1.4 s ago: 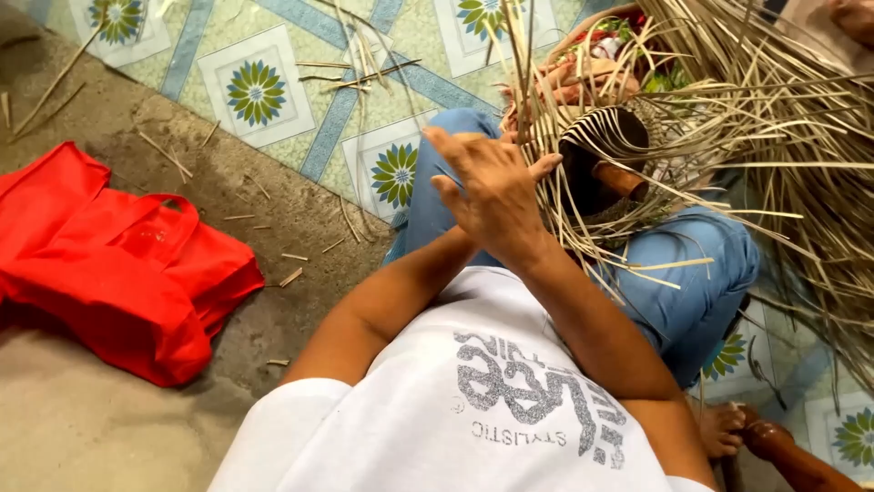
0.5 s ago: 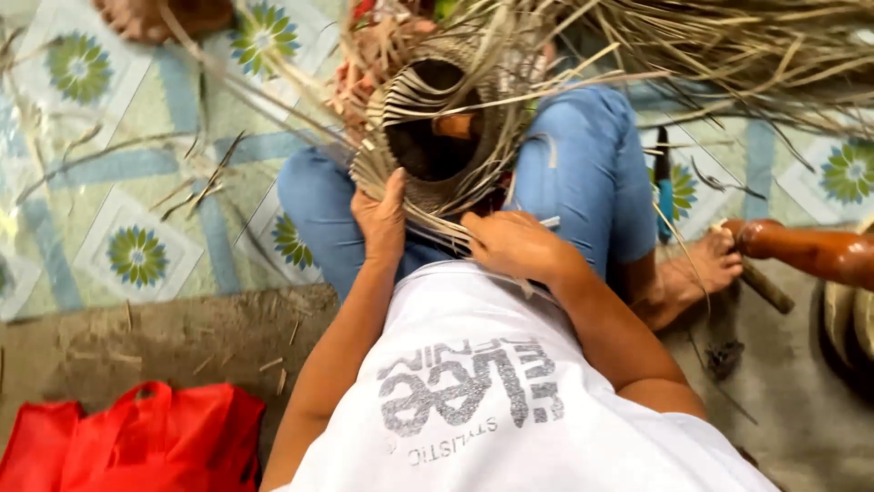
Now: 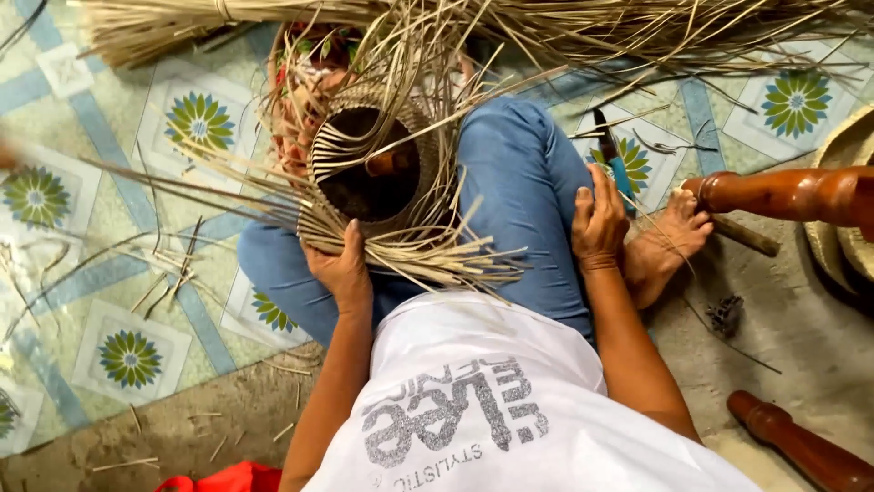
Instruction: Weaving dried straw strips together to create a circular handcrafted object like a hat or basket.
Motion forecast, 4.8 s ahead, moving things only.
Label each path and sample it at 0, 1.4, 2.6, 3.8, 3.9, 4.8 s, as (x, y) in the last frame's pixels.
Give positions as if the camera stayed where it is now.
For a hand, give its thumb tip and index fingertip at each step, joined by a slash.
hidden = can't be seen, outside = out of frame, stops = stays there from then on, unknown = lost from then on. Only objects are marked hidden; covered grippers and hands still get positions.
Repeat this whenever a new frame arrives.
partly woven round straw basket on a dark mold: (371, 164) (369, 184) stops
left hand: (357, 220)/(319, 216) (276, 245)/(262, 234) (278, 244)/(266, 237) (274, 244)/(264, 238) (274, 245)/(264, 237) (280, 246)/(269, 235)
right hand: (583, 189)/(588, 166) (597, 63)/(596, 43) (594, 40)/(594, 20) (522, 90)/(526, 74) (524, 85)/(529, 72) outside

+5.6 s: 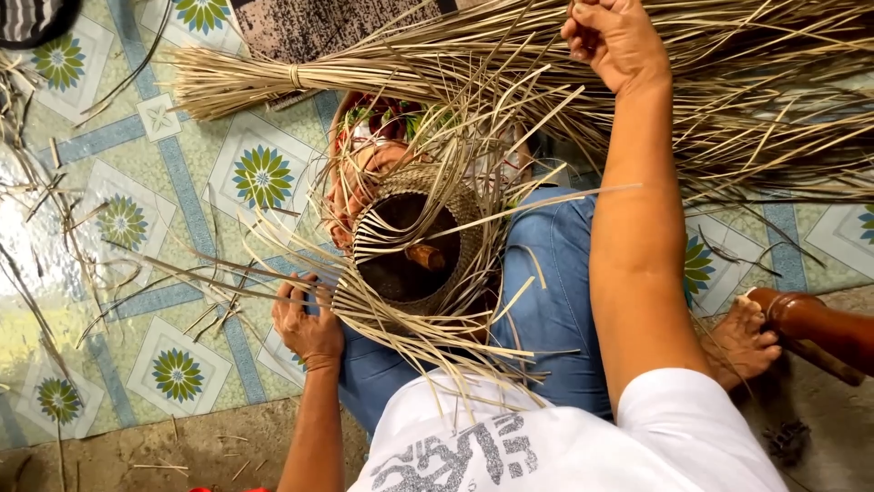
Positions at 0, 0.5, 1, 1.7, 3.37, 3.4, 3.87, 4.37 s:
left hand: (324, 288)/(318, 276) (329, 287)/(318, 278) (325, 283)/(315, 273) (322, 267)/(311, 260) (319, 278)/(314, 269) (319, 278)/(314, 269) (320, 281)/(314, 270) (249, 319)/(242, 309)
right hand: (577, 6)/(578, 10) (571, 47)/(574, 49) (628, 63)/(629, 54) (662, 118)/(657, 116) (738, 111)/(738, 101) (737, 109)/(737, 100) outside outside

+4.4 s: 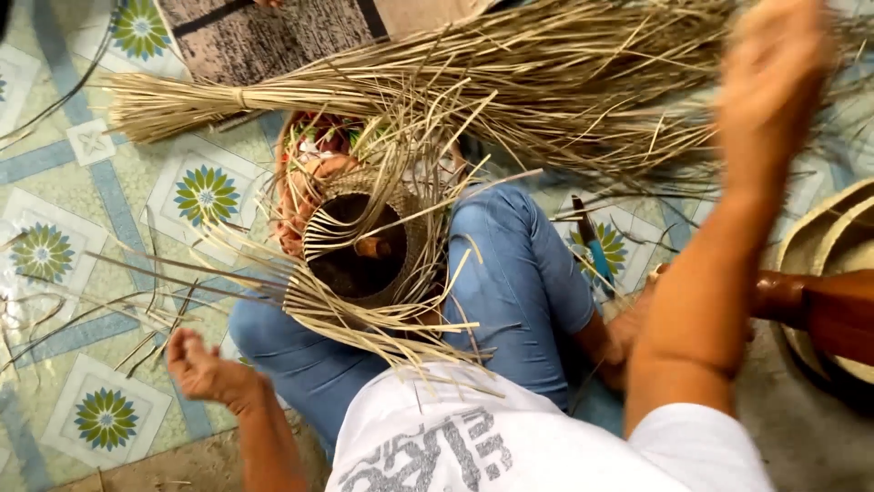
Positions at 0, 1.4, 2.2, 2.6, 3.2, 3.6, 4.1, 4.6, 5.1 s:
single long dried straw strip: hidden (551, 161) (358, 326) (402, 278) (316, 311) (287, 332) (331, 312) (356, 301) (358, 270)
left hand: (187, 337)/(180, 327) (381, 272)/(399, 273) outside (161, 396)/(159, 366) (298, 316)/(312, 314) (39, 465)/(65, 462) (331, 304)/(341, 306) (355, 315)/(357, 316) (265, 375)/(273, 372)
right hand: (759, 27)/(749, 26) (602, 194)/(593, 190) (699, 128)/(687, 133) (452, 259)/(442, 257) (330, 318)/(327, 324) (465, 200)/(462, 211) (326, 337)/(319, 336) (364, 300)/(357, 303) (455, 179)/(441, 182)

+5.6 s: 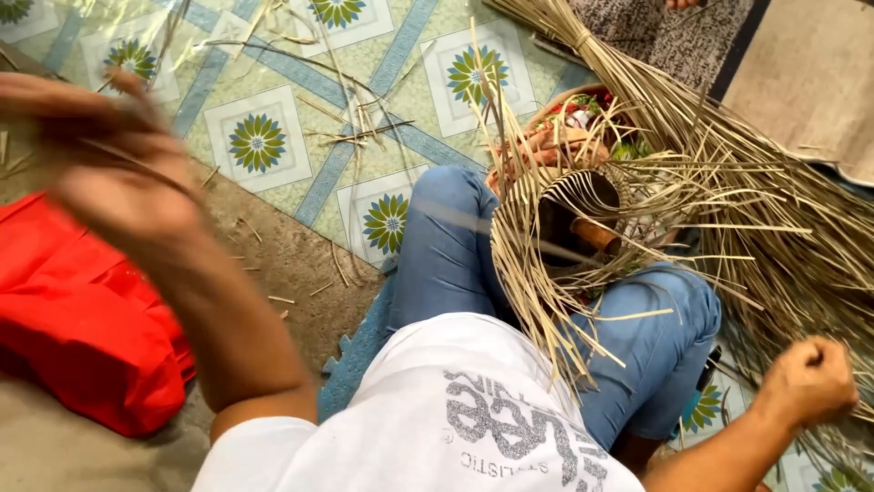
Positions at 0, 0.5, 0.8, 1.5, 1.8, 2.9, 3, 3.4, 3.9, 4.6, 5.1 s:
partly woven round straw basket on a dark mold: (580, 219) (580, 219) (580, 219) (580, 219) (580, 219) (580, 219) (580, 219) (580, 219) (580, 219) (566, 188) (571, 192)
single long dried straw strip: (471, 223) (605, 218) (595, 214) (493, 178) (493, 167) (480, 176) (477, 176) (439, 187) (452, 185) (472, 174) (485, 174)
left hand: (25, 113)/(14, 95) (393, 130)/(446, 73) (576, 219)/(579, 222) (372, 190)/(374, 195) (477, 177)/(477, 163) (459, 191)/(455, 203) (456, 200)/(445, 214) (392, 216)/(383, 224) (410, 197)/(405, 192) (474, 173)/(476, 173) (483, 178)/(483, 178)
right hand: (825, 351)/(812, 342) (788, 324)/(870, 308) (595, 225)/(607, 200) (519, 173)/(520, 171) (522, 161)/(521, 157) (507, 164)/(505, 160) (505, 165)/(503, 159) (502, 165)/(500, 161) (507, 165)/(501, 156) (508, 167)/(505, 162) (564, 144)/(573, 149)

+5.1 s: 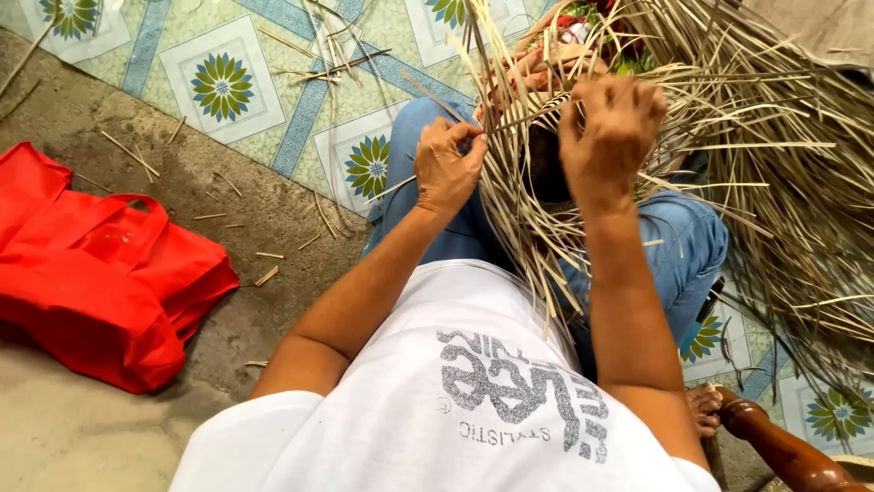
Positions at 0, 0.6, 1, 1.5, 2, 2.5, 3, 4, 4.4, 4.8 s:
left hand: (481, 136)/(480, 136) (480, 140)/(485, 136) (476, 138)/(482, 137) (478, 141)/(486, 141) (483, 143)/(488, 146) (494, 143)/(494, 142) (485, 141)/(490, 141) (496, 141)/(499, 137) (502, 144)/(498, 144) (494, 144)/(499, 134)
right hand: (574, 92)/(584, 98) (509, 152)/(530, 140) (503, 172)/(539, 140) (489, 126)/(486, 129) (488, 134)/(483, 135) (495, 143)/(492, 139) (493, 156)/(486, 158) (505, 160)/(496, 165) (497, 109)/(484, 96) (501, 140)/(505, 120)

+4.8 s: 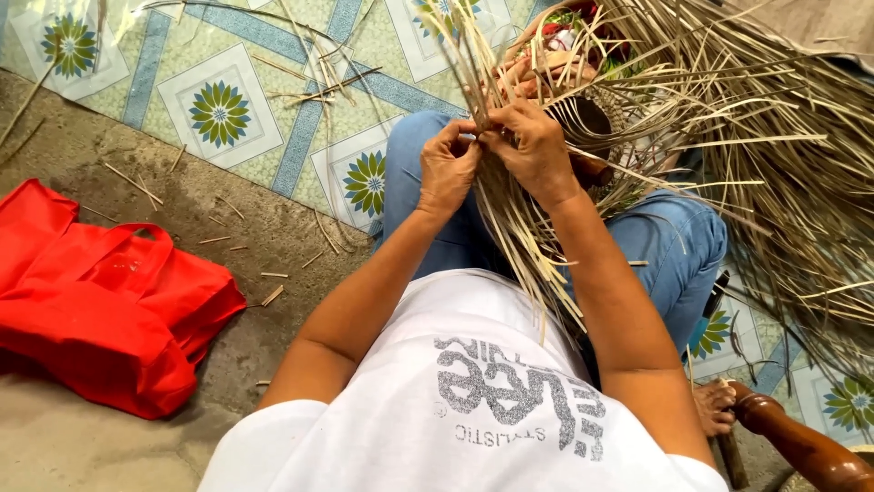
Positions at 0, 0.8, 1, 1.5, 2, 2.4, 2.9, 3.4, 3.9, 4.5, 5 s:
partly woven round straw basket on a dark mold: (565, 152) (568, 156) (567, 155) (569, 151) (575, 159) (589, 167) (611, 178) (594, 188) (561, 186) stops
left hand: (481, 143)/(485, 134) (489, 143)/(489, 142) (489, 142)/(489, 141) (491, 118)/(491, 140) (510, 139)/(499, 153) (515, 146)/(515, 151) (539, 155)/(528, 166) (618, 333)/(629, 309) (591, 329)/(601, 325) (576, 335)/(569, 326) (426, 240)/(450, 235)
right hand: (487, 139)/(488, 119) (486, 108)/(492, 101) (512, 136)/(513, 126) (499, 163)/(508, 160) (526, 173)/(525, 165) (604, 301)/(601, 290) (646, 365)/(644, 357) (631, 352)/(617, 349) (611, 333)/(596, 332) (721, 312)/(707, 325) (457, 325)/(458, 323)

